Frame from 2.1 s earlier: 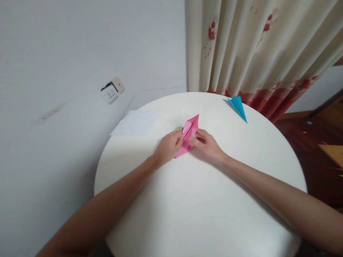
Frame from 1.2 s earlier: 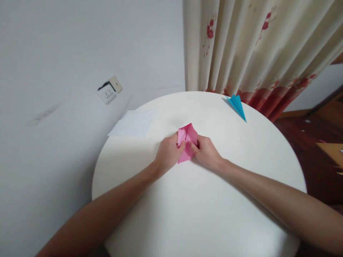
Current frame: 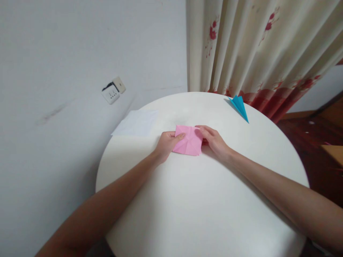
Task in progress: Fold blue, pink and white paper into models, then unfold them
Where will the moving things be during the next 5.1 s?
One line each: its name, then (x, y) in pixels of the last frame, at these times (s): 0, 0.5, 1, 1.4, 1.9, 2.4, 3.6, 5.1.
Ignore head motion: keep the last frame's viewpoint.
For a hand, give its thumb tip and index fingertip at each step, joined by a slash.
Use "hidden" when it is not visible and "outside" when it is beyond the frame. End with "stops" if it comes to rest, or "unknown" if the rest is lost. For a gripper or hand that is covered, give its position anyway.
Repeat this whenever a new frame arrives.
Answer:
pink folded paper: (188, 141) (190, 132) (188, 140) (193, 141) (191, 145) (191, 147) (188, 147) (190, 134)
left hand: (187, 134)/(188, 137) (191, 138)/(189, 138) (184, 131)/(185, 135) (193, 144)/(191, 144) (181, 128)/(183, 133) (188, 135)/(187, 139) (184, 130)/(184, 136) (183, 131)/(183, 126)
right hand: (198, 132)/(194, 129) (193, 138)/(193, 138) (191, 147)/(195, 149) (193, 140)/(192, 140) (191, 144)/(191, 144) (192, 141)/(194, 143) (192, 141)/(197, 145) (200, 129)/(200, 131)

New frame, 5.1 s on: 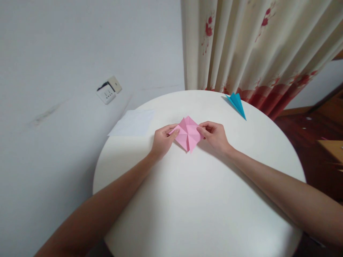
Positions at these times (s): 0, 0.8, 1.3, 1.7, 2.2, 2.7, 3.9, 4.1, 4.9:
pink folded paper: (187, 133) (192, 141) (192, 144) (193, 145) (197, 139) (193, 145) (187, 132) (187, 133) (189, 138)
left hand: (180, 130)/(180, 125) (188, 139)/(188, 128) (190, 141)/(188, 141) (188, 136)/(187, 143) (179, 127)/(182, 133) (189, 141)/(189, 137) (183, 133)/(181, 127) (183, 133)/(181, 130) (186, 135)/(186, 135)
right hand: (197, 128)/(197, 130) (194, 134)/(194, 136) (192, 136)/(192, 139) (194, 132)/(194, 138) (198, 128)/(199, 133) (193, 134)/(193, 138) (194, 134)/(193, 128) (194, 133)/(192, 130) (195, 132)/(197, 132)

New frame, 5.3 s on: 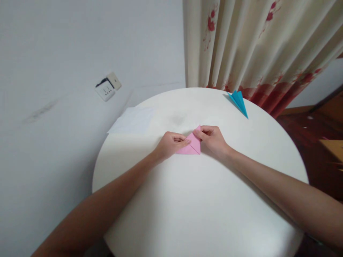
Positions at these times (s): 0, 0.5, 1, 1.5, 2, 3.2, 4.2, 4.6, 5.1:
pink folded paper: (192, 144) (191, 142) (184, 139) (184, 148) (184, 142) (186, 145) (187, 138) stops
left hand: (192, 142)/(190, 145) (191, 139)/(189, 143) (189, 137)/(189, 141) (180, 126)/(183, 130) (184, 128)/(190, 134) (185, 130)/(188, 134) (189, 134)/(185, 140) stops
right hand: (193, 131)/(197, 139) (192, 132)/(197, 142) (189, 137)/(199, 147) (187, 145)/(199, 152) (189, 140)/(198, 149) (190, 138)/(200, 147) (192, 134)/(201, 143) stops

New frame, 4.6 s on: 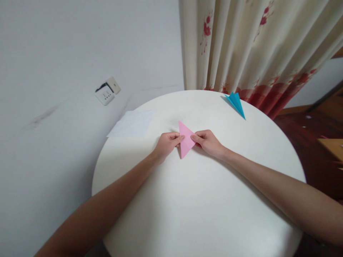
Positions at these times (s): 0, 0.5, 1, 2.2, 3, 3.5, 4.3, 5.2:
pink folded paper: (186, 140) (186, 139) (186, 140) (186, 142) (184, 148) (185, 147) (185, 145) (185, 144)
right hand: (190, 136)/(199, 145) (190, 135)/(199, 145) (189, 136)/(198, 146) (189, 138)/(199, 146) (188, 142)/(199, 149) (187, 142)/(199, 149) (188, 139)/(198, 147) (189, 138)/(197, 146)

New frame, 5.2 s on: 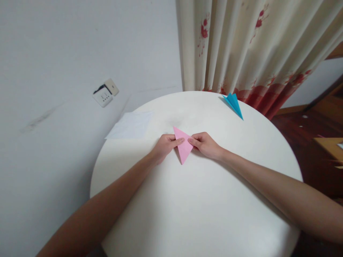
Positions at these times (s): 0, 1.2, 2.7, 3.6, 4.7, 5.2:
left hand: (186, 139)/(187, 141) (185, 140)/(187, 139) (177, 131)/(178, 137) (184, 136)/(182, 144) (182, 136)/(182, 143) (170, 126)/(174, 130)

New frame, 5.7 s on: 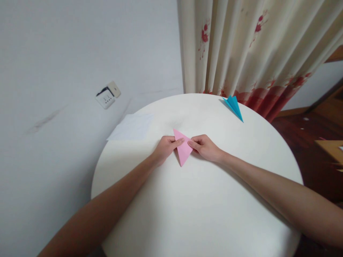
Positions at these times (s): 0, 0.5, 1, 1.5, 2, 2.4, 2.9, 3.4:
pink folded paper: (183, 147) (183, 151) (183, 147) (186, 138) (186, 138) (187, 138) (185, 138) (184, 137)
left hand: (185, 139)/(186, 145) (178, 133)/(181, 136) (170, 127)/(176, 131) (182, 135)/(185, 142) (182, 135)/(186, 142) (184, 138)/(187, 140) (183, 141)/(185, 147) (181, 139)/(180, 148)
right hand: (187, 141)/(196, 150) (186, 145)/(197, 152) (187, 142)/(197, 151) (190, 135)/(198, 145) (190, 135)/(198, 145) (191, 134)/(197, 144) (189, 136)/(192, 138) (189, 140)/(191, 142)

